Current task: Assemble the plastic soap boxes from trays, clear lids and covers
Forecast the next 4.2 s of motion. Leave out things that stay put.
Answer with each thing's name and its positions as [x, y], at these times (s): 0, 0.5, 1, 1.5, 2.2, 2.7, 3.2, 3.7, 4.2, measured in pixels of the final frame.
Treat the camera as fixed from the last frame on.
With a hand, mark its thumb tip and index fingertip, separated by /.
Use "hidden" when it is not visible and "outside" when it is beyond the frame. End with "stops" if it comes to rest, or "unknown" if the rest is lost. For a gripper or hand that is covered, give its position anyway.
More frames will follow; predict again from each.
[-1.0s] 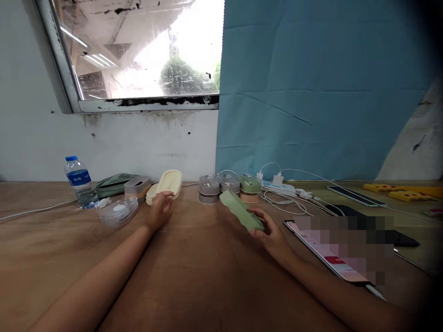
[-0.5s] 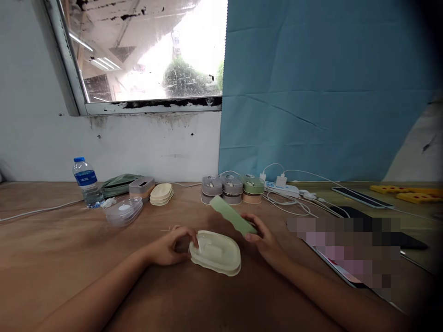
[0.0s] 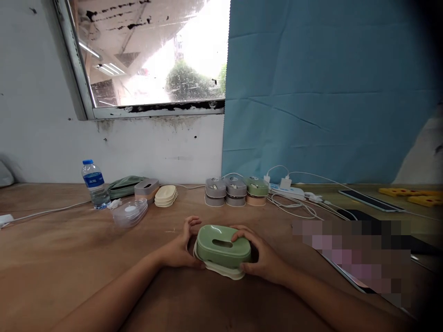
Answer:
cream soap box tray: [221, 269] [221, 269] [221, 268] [221, 268] [222, 271] [221, 260] [220, 269] [220, 252] [220, 252]
left hand: [204, 271]/[199, 219] [206, 276]/[205, 224] [206, 273]/[210, 235] [206, 274]/[210, 239] [205, 276]/[209, 237] [203, 271]/[207, 235] [203, 262]/[207, 233] [203, 269]/[208, 237] [175, 215]/[177, 205]
right hand: [239, 267]/[234, 243] [242, 278]/[230, 248] [242, 279]/[229, 252] [243, 279]/[230, 253] [243, 282]/[229, 254] [244, 283]/[228, 242] [243, 279]/[231, 234] [244, 285]/[227, 242] [244, 285]/[228, 242]

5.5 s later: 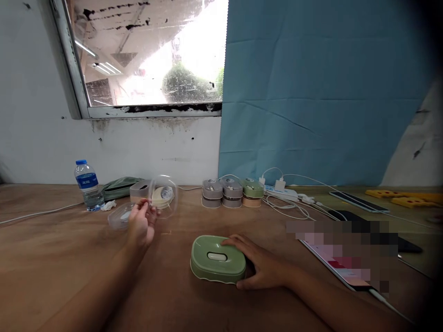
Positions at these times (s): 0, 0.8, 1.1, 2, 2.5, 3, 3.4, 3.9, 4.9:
cream soap box tray: [217, 257] hidden hidden [217, 258] [213, 253] [210, 250] hidden hidden hidden
green slotted soap box cover: [217, 259] [222, 262] [222, 262] [217, 261] [215, 257] [211, 254] [202, 242] [182, 213] [192, 196]
clear lid with sticker: [163, 196] [214, 229] [227, 242] [217, 250] [214, 246] [211, 243] [202, 233] [183, 207] [192, 192]
left hand: [150, 201]/[147, 200] [211, 252]/[200, 251] [220, 272]/[204, 273] [196, 281]/[198, 230] [197, 269]/[206, 237] [192, 262]/[203, 230] [187, 246]/[195, 221] [168, 220]/[168, 209] [187, 211]/[184, 199]
right hand: [243, 292]/[223, 246] [230, 281]/[232, 226] [228, 270]/[237, 225] [239, 289]/[224, 242] [238, 283]/[217, 252] [228, 279]/[212, 247] [215, 264]/[202, 235] [190, 224]/[185, 214] [204, 208]/[205, 204]

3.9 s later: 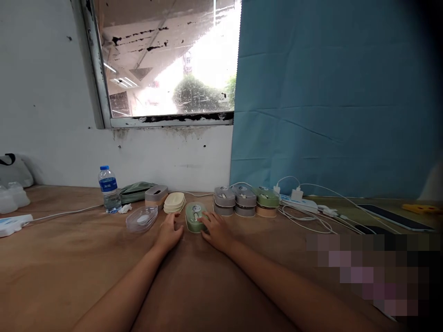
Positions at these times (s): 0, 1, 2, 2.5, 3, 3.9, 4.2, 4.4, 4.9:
green slotted soap box cover: [195, 219] [204, 203] stops
clear lid with sticker: [196, 213] [204, 198] stops
cream soap box tray: [174, 200] [174, 200] [222, 231] [226, 255] [226, 254] [227, 268] [227, 251] stops
grey slotted soap box cover: [156, 193] [156, 193] [156, 193] [163, 193] [163, 195] [228, 251] stops
left hand: [181, 226]/[181, 215] [200, 218]/[197, 206] [204, 242]/[209, 248] [170, 199]/[172, 195] [159, 198]/[161, 193] [208, 258]/[203, 249] [208, 259]/[210, 249] [185, 224]/[187, 218] [149, 216]/[151, 211]
right hand: [204, 231]/[198, 221] [216, 216]/[217, 211] [260, 254]/[257, 251] [252, 282]/[235, 267] [250, 277]/[234, 264] [248, 279]/[235, 238] [247, 278]/[234, 241] stops

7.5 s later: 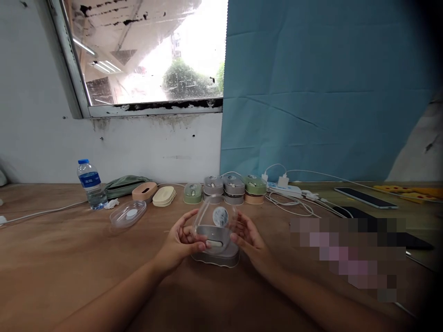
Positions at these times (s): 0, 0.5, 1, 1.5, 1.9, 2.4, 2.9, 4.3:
grey slotted soap box cover: [216, 252] [216, 252] [212, 249] [213, 249] [213, 246] [212, 244] [212, 243] [209, 251]
clear lid with sticker: [216, 222] [237, 239] [214, 236] [213, 238] [211, 240] [211, 241] [210, 241] [253, 265]
left hand: [204, 244]/[196, 210] [218, 271]/[224, 236] [191, 225]/[188, 219] [197, 235]/[193, 223] [195, 247]/[193, 217] [194, 252]/[192, 215] [195, 256]/[194, 218] [221, 297]/[224, 236]
right hand: [234, 231]/[235, 211] [224, 265]/[232, 214] [224, 253]/[223, 219] [226, 270]/[216, 229] [229, 269]/[217, 231] [229, 266]/[218, 231] [230, 264]/[220, 232] [231, 225]/[221, 260]

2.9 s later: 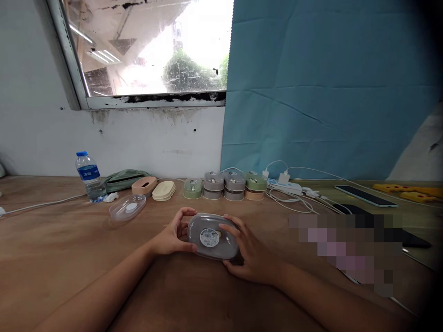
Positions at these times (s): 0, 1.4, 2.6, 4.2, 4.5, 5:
clear lid with sticker: [211, 236] [254, 261] [214, 231] [215, 230] [215, 230] [213, 224]
left hand: [195, 250]/[195, 213] [221, 291]/[225, 231] [200, 247]/[198, 225] [200, 260]/[205, 222] [199, 258]/[204, 222] [194, 239]/[193, 212]
right hand: [230, 259]/[220, 227] [232, 221]/[221, 255] [233, 261]/[219, 230] [231, 266]/[225, 232] [229, 264]/[225, 233] [231, 262]/[223, 227]

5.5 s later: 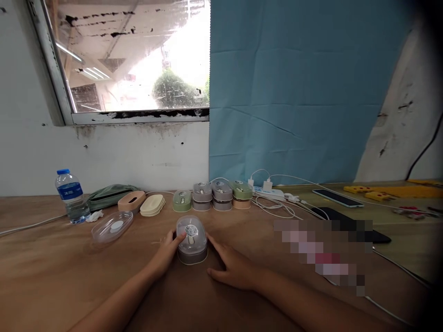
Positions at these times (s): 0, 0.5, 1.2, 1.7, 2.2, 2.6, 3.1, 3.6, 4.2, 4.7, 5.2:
grey slotted soap box cover: [192, 245] [181, 233] [199, 236] [207, 247] [208, 248] [208, 248] [207, 248] [208, 247] [208, 249] [208, 246] [206, 244]
clear lid with sticker: [191, 233] [181, 226] [197, 227] [205, 237] [207, 237] [207, 235] [206, 237] [207, 239] [207, 239] [208, 241] [206, 237]
right hand: [212, 274]/[206, 232] [214, 286]/[198, 243] [218, 251]/[215, 220] [215, 242]/[220, 232] [217, 240]/[221, 232] [220, 234]/[222, 233] [218, 237]/[220, 232] [219, 239]/[221, 231] [219, 240]/[221, 232] [220, 242]/[222, 232] [219, 237]/[223, 229]

